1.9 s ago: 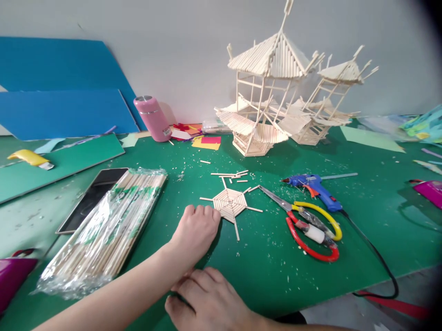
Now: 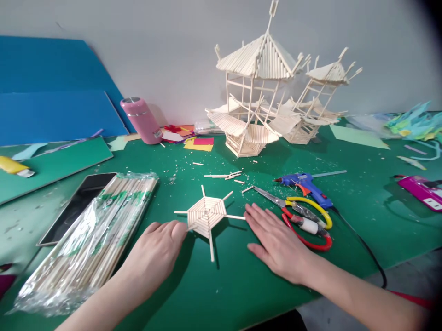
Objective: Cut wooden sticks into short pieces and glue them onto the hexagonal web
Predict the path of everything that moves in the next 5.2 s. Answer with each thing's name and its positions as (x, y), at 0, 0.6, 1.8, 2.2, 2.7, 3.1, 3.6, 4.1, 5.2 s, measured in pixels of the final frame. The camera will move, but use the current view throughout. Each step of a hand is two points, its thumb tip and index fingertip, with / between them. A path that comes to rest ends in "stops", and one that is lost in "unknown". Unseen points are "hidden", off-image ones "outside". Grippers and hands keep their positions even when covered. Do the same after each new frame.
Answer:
hexagonal wooden stick web: (207, 214) (230, 222) (230, 221) (232, 223) (232, 224) (232, 223) (229, 223) (228, 217) (231, 221)
blue hot glue gun: (305, 184) (305, 184) (305, 184) (305, 184) (305, 183) (306, 189) (309, 231) (289, 218) (288, 248)
short cut wooden stick: hidden hidden (236, 227) (230, 221) (231, 226) (231, 227) (236, 236) (241, 244) (232, 217)
left hand: (173, 237)/(180, 244) (202, 237)/(204, 243) (231, 238)/(233, 236) (223, 225)/(230, 225) (226, 232)/(232, 232) (227, 231)/(232, 232) (227, 240)/(236, 237) (232, 242)/(240, 243) (224, 221)/(231, 221)
right hand: (252, 246)/(243, 218) (302, 224)/(297, 208) (242, 236)/(234, 232) (303, 196)/(302, 186) (313, 196)/(315, 190) (313, 210)/(307, 204) (311, 259)/(301, 245) (291, 244)/(282, 233) (288, 276)/(279, 256)

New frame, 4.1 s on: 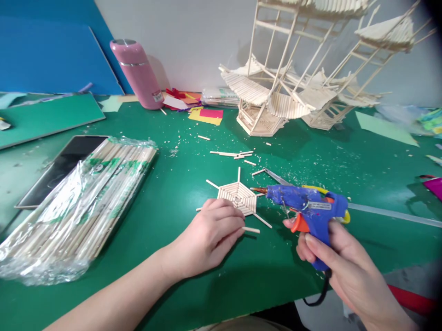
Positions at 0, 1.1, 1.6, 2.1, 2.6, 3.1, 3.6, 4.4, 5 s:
blue hot glue gun: (309, 208) (301, 239) (296, 236) stops
short cut wooden stick: (251, 230) (241, 199) stops
left hand: (241, 228)/(250, 229) (232, 203)/(240, 203) stops
right hand: (310, 236)/(298, 223) (298, 267)/(289, 246) (294, 262)/(285, 243) (296, 261)/(285, 241) (295, 262)/(286, 243) (294, 259)/(284, 241) stops

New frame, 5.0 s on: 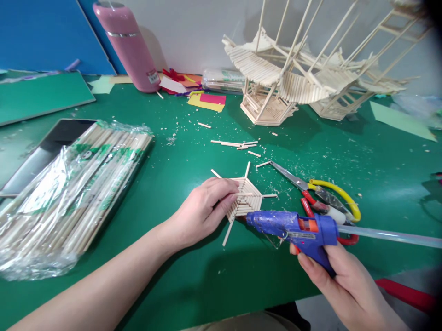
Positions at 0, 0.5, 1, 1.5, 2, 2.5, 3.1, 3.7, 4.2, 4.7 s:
blue hot glue gun: (304, 233) (307, 234) (312, 235) (317, 236) (320, 235) (324, 236) (332, 235) (329, 236) (338, 223) hidden
right hand: (302, 258)/(290, 240) (305, 260)/(294, 241) (310, 261)/(299, 246) (314, 260)/(304, 243) (320, 264)/(308, 244) (323, 265)/(313, 249) (326, 265)/(316, 246) (324, 267)/(315, 248) (332, 252)/(328, 251) unknown

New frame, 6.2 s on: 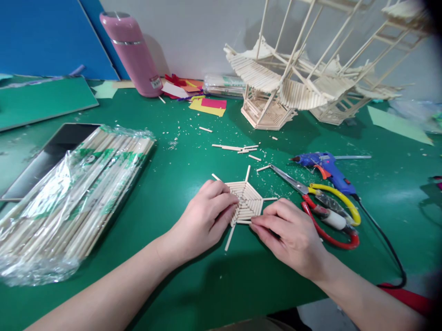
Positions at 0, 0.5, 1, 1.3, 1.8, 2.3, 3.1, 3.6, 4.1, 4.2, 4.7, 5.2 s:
left hand: (234, 206)/(242, 206) (236, 211)/(243, 205) (241, 220)/(245, 209) (242, 218)/(245, 211) (241, 219)/(245, 210) (241, 220)/(245, 211) (241, 219)/(244, 212) (242, 216)/(246, 211) stops
right hand: (257, 225)/(251, 223) (256, 224)/(249, 219) (265, 223)/(263, 217) (264, 222)/(263, 220) (264, 220)/(262, 224) (263, 222)/(262, 226) (264, 225)/(263, 228) (270, 220)/(267, 225) (268, 219)/(265, 227) (268, 219)/(266, 226) (267, 222)/(266, 229) (269, 223)/(266, 229)

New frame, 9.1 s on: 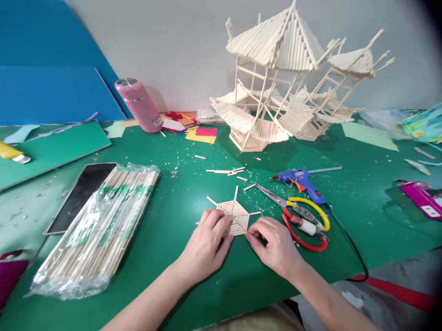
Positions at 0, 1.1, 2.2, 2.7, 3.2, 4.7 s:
plastic bag of chopsticks: (99, 229) (99, 229) (101, 231) (99, 221) hidden (95, 213)
wrapped pair of chopsticks: hidden hidden hidden (50, 206) hidden (242, 220)
left hand: (229, 235)/(237, 222) (200, 199)/(202, 192) (116, 174)/(107, 183) (50, 146)/(68, 148) unknown
right hand: (251, 233)/(251, 240) (276, 224)/(268, 215) (267, 224)/(262, 215) (266, 224)/(260, 215) (251, 226)/(244, 209) (272, 194)/(261, 197)

